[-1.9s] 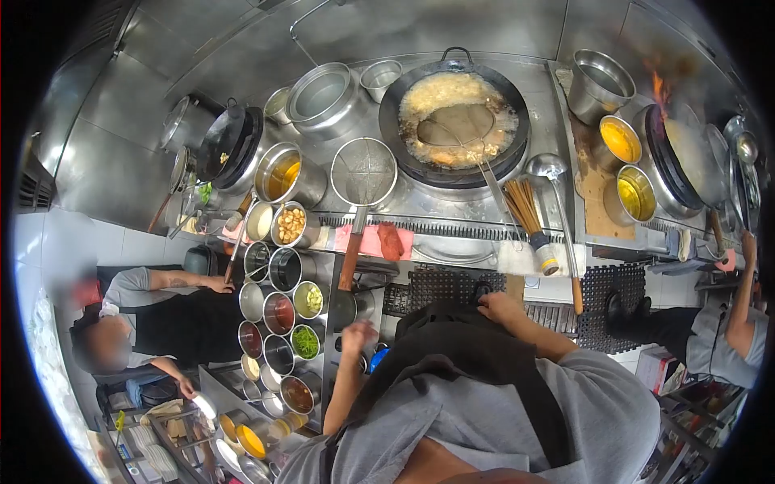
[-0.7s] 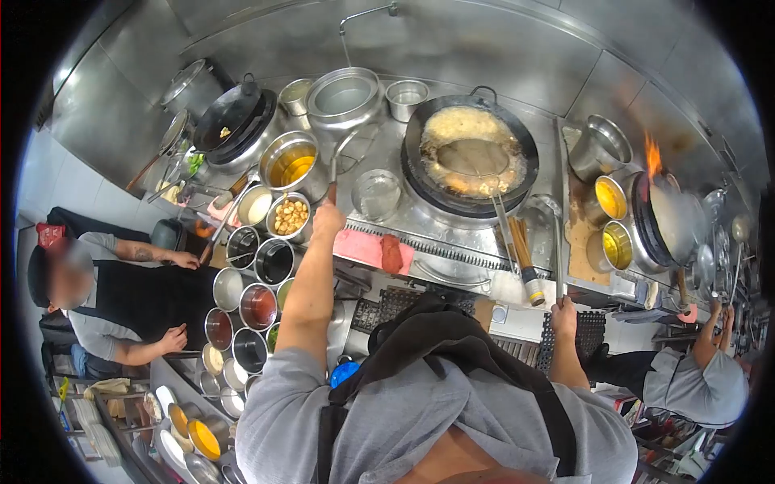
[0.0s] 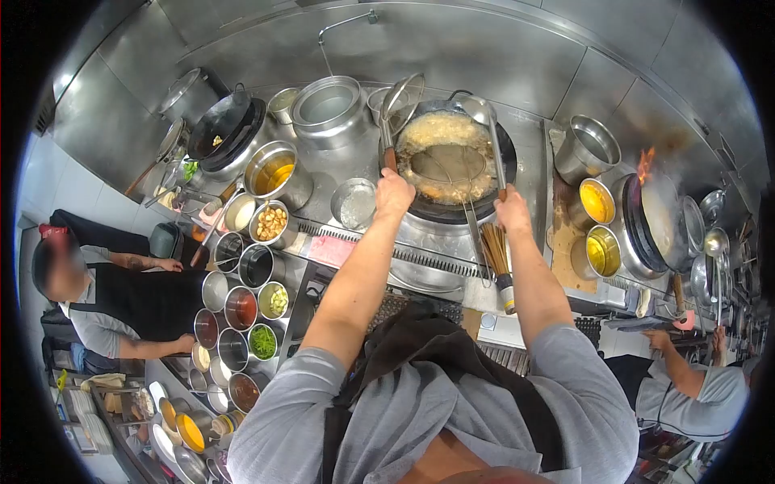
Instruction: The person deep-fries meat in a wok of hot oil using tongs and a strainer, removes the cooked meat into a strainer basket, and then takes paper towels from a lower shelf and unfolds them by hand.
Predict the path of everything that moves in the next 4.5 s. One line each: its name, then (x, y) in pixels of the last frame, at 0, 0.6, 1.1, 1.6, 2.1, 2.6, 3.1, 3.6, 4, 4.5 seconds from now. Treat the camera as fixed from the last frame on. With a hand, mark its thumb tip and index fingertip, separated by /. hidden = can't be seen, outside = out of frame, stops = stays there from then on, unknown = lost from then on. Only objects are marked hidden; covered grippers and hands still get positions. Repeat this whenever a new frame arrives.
wire strainer basket with wooden handle: (397, 114) (414, 124) (430, 126) (429, 147) (426, 140) (423, 135) (364, 172) (340, 214) (345, 204) (337, 204)
long steel ladle with wooden grip: (494, 140) (462, 143) (474, 123) (456, 156) (466, 160) (463, 172) (414, 210) (303, 182) (211, 141) (218, 110)
portion of fried meat slices: (443, 129) (436, 128) (432, 125) (433, 136) (436, 126) (441, 108) (382, 151) (302, 144) (230, 114) (222, 136)
left hand: (404, 185)/(387, 176) (438, 170)/(440, 171) (424, 182)/(426, 183) (415, 201)/(419, 201) (411, 202)/(416, 200) (419, 205)/(419, 199) (360, 261)/(362, 253) (319, 273)/(324, 272) (305, 288)/(314, 288) (296, 298)/(313, 303)
right hand: (499, 201)/(504, 192) (460, 188)/(459, 187) (490, 213)/(500, 185) (469, 236)/(477, 212) (478, 242)/(487, 220) (477, 242)/(476, 226) (458, 272)/(441, 259) (335, 219)/(329, 213) (222, 153)/(225, 154) (235, 140)/(238, 128)

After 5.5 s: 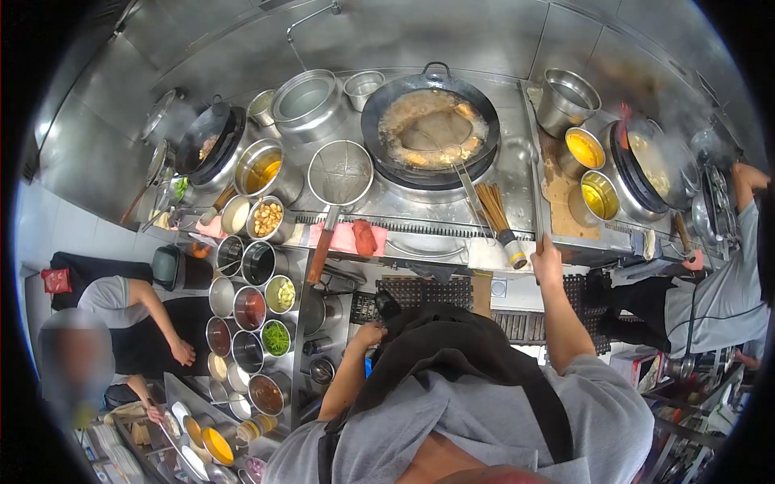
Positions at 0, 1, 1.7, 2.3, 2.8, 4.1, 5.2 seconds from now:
long steel ladle with wooden grip: (534, 200) (498, 194) stops
flat mesh skimmer with metal handle: (444, 143) (462, 112) (452, 96) (523, 90) (464, 130) (415, 129) (425, 103)
left hand: (384, 331)/(381, 328) (357, 367)/(359, 368) (369, 355)/(371, 359) (368, 351)/(367, 354) (364, 365)/(365, 367) (358, 367)/(361, 368) (363, 361)/(362, 360)
right hand: (535, 254)/(544, 232) (516, 188)/(510, 170) (473, 147)/(473, 149) (547, 164)/(545, 165) (471, 193)/(470, 193) (475, 219)/(470, 212) (481, 165)/(477, 155)

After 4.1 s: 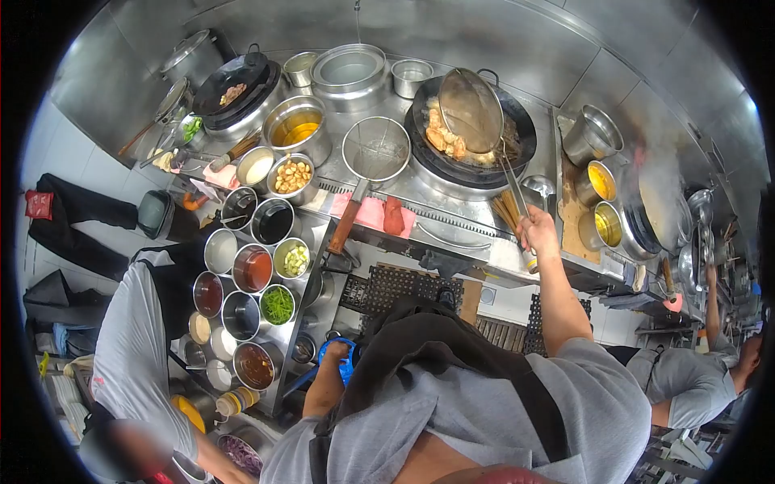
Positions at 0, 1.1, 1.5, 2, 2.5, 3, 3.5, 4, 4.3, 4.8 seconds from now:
flat mesh skimmer with metal handle: (481, 125) (492, 104) (514, 133) (506, 132) (496, 136) (500, 96) (554, 129) (487, 117) (495, 164) hidden
left hand: (352, 349)/(354, 350) (360, 343)/(359, 342) (369, 344)/(370, 347) (383, 303)/(384, 305) (390, 359)/(393, 354) (422, 309)/(418, 309) (487, 288)/(488, 281) (478, 288)/(477, 277) (347, 345)/(351, 348) (393, 409)/(393, 404)
right hand: (522, 218)/(516, 211) (528, 173)/(525, 164) (573, 224)/(567, 218) (566, 212)/(559, 205) (541, 210)/(540, 212) (549, 176)/(543, 173) (583, 184)/(581, 178) (540, 179)/(538, 165) (493, 236)/(487, 230) (293, 338)/(291, 337)

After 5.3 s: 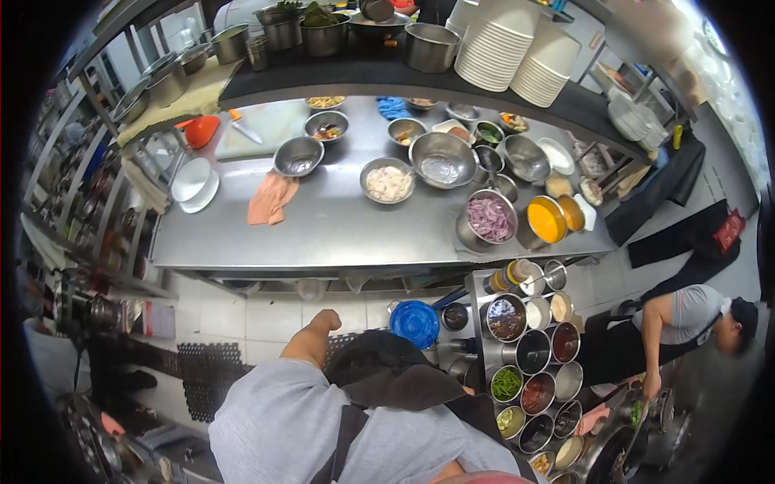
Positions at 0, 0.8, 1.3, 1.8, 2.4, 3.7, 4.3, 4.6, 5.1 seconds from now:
left hand: (334, 326)/(333, 326) (410, 352)/(428, 346) (298, 352)/(302, 366) (261, 352)/(286, 372) (219, 349)/(260, 354) (328, 281)/(341, 247) (351, 302)/(362, 287) (397, 298)/(404, 291) (441, 258)/(450, 242)
right hand: (459, 390)/(459, 390) (453, 368)/(454, 366) (427, 367)/(428, 364) (418, 376)/(418, 375) (412, 326)/(414, 327) (378, 428)/(379, 426) (380, 437)/(378, 436) (377, 422)/(378, 423) (413, 319)/(414, 319)

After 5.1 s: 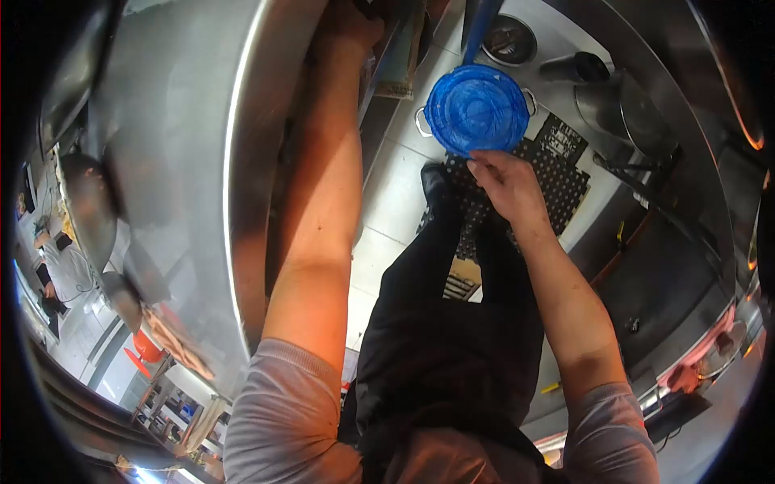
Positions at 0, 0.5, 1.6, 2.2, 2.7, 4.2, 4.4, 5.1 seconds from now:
white paper towels: hidden hidden hidden (336, 24) (345, 20) (410, 34) (437, 71) (495, 139)
left hand: (362, 9)/outside (346, 9)/outside (296, 20)/(274, 15) (290, 23)/(271, 21) (285, 24)/(267, 18) (308, 26)/(283, 19) (331, 23)/(311, 13) (419, 171)/(426, 135)
right hand: (477, 167)/(478, 157) (403, 24)/(404, 15) outside (356, 1)/outside outside (433, 52)/(435, 43) (461, 91)/(465, 79) (541, 172)/(528, 152)

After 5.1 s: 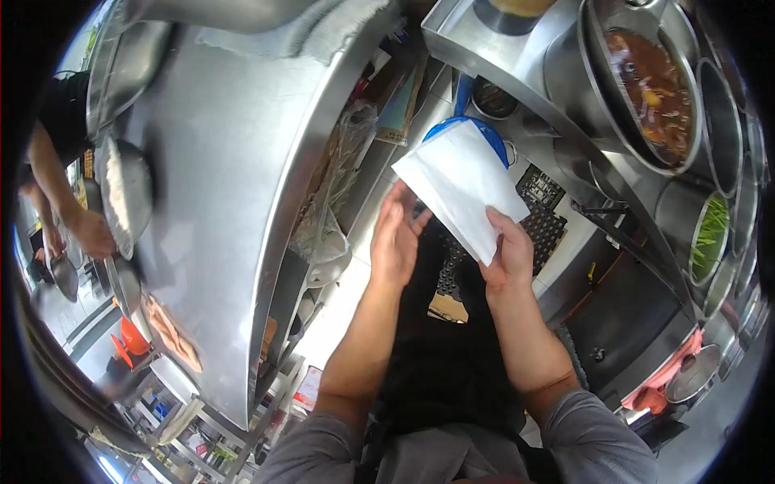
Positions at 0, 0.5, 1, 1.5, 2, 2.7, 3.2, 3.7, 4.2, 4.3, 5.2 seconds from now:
white paper towels: (461, 185) outside hidden hidden hidden hidden hidden hidden hidden hidden hidden
left hand: (400, 205)/(409, 180) outside/(512, 483) unknown
right hand: (492, 210)/(487, 196) outside unknown

